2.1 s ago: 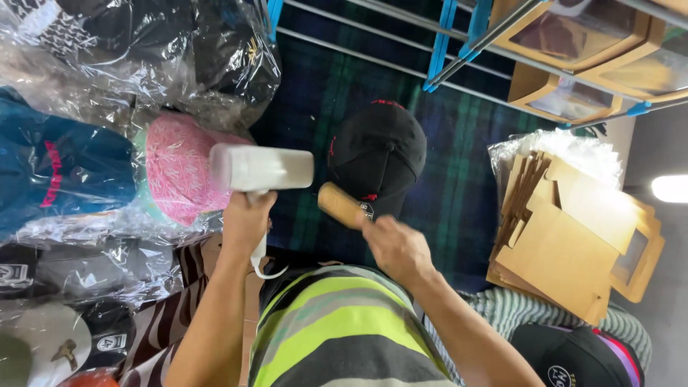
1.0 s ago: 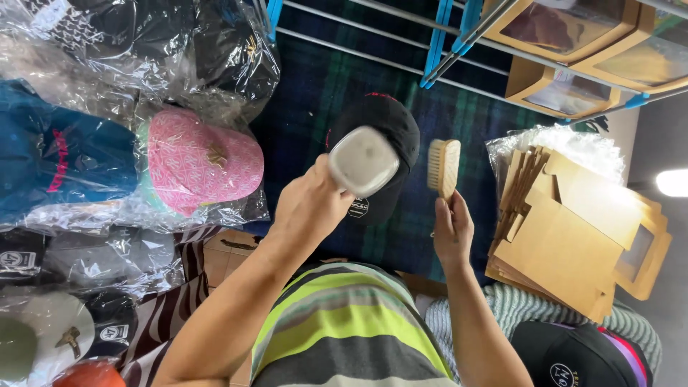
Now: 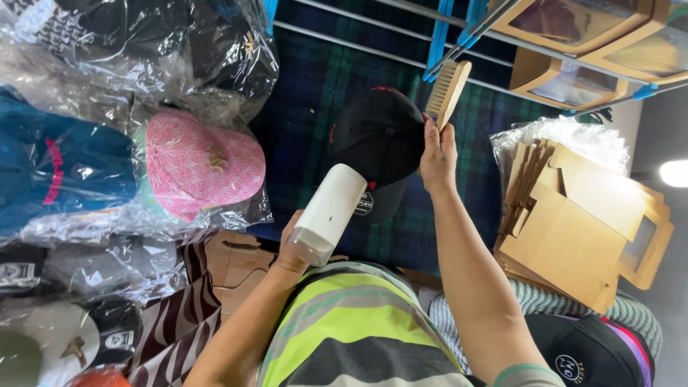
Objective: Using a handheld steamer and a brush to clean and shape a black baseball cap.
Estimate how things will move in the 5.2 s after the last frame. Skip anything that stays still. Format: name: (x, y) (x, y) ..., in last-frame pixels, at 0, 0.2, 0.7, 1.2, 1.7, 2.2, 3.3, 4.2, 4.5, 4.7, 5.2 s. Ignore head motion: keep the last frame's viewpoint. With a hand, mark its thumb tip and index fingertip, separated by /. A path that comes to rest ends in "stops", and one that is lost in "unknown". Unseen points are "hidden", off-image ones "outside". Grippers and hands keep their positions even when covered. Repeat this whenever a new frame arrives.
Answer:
white handheld steamer: (328, 213) (340, 200) (354, 176) (324, 205) (356, 188) (318, 209) (431, 188) (423, 203) (428, 189) (420, 224) (386, 224)
wooden brush: (446, 99) (447, 96) (443, 98) (445, 96) (451, 130) (445, 180) (454, 172) stops
left hand: (329, 210)/(316, 204) (340, 201)/(324, 196) (340, 197)/(325, 184) (328, 201)/(320, 195) (334, 208)/(331, 202) (323, 240)/(317, 225) (378, 100)/(386, 90) (380, 94)/(385, 86) stops
right hand: (429, 117)/(426, 124) (427, 116)/(425, 124) (427, 118)/(425, 127) (428, 119)/(426, 128) (442, 152)/(439, 154) (433, 200)/(445, 198) (417, 219)/(433, 206) (398, 215)/(419, 204) (407, 204)/(418, 201) (398, 232)/(411, 240) (389, 261)/(400, 249)

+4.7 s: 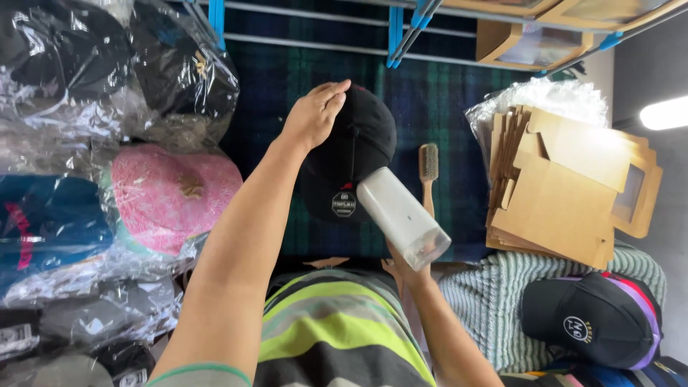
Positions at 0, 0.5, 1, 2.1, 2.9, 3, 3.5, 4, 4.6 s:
white handheld steamer: (402, 217) (374, 218) (317, 216) (460, 180) (213, 117) (227, 115) stops
wooden brush: (428, 172) (428, 172) (428, 172) (428, 172) (428, 172) (423, 159) (426, 166) (314, 180) (423, 174)
left hand: (343, 90)/(349, 82) (342, 88)/(351, 79) (343, 90)/(350, 77) (315, 78)/(319, 77) (230, 134)/(227, 139) (238, 130)/(237, 136) (232, 136)/(225, 140) (290, 190)/(315, 192) (307, 194)/(312, 200)
right hand: (384, 227)/(399, 232) (385, 253)/(394, 239) (342, 247)/(353, 222) (444, 198)/(450, 200) (385, 178)/(387, 176) (416, 179)/(429, 173) (430, 194)/(437, 186) (344, 201)/(340, 194) (428, 202)/(430, 194)

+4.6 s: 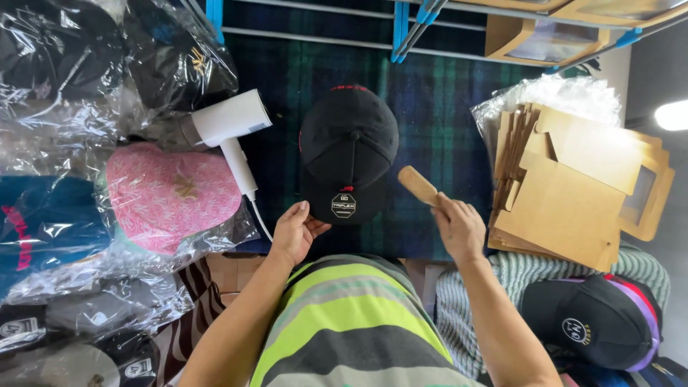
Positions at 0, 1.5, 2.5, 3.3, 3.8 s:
wooden brush: (421, 189) (413, 148) (362, 120) (277, 160) (267, 161)
left hand: (306, 203)/(310, 209) (306, 207)/(313, 210) (345, 133)/(336, 106) (270, 168)/(272, 173) (303, 136)/(297, 134)
right hand: (427, 213)/(430, 205) (412, 169)/(410, 171) (370, 181)/(371, 164) (402, 160)/(399, 160) (387, 134)/(393, 131)

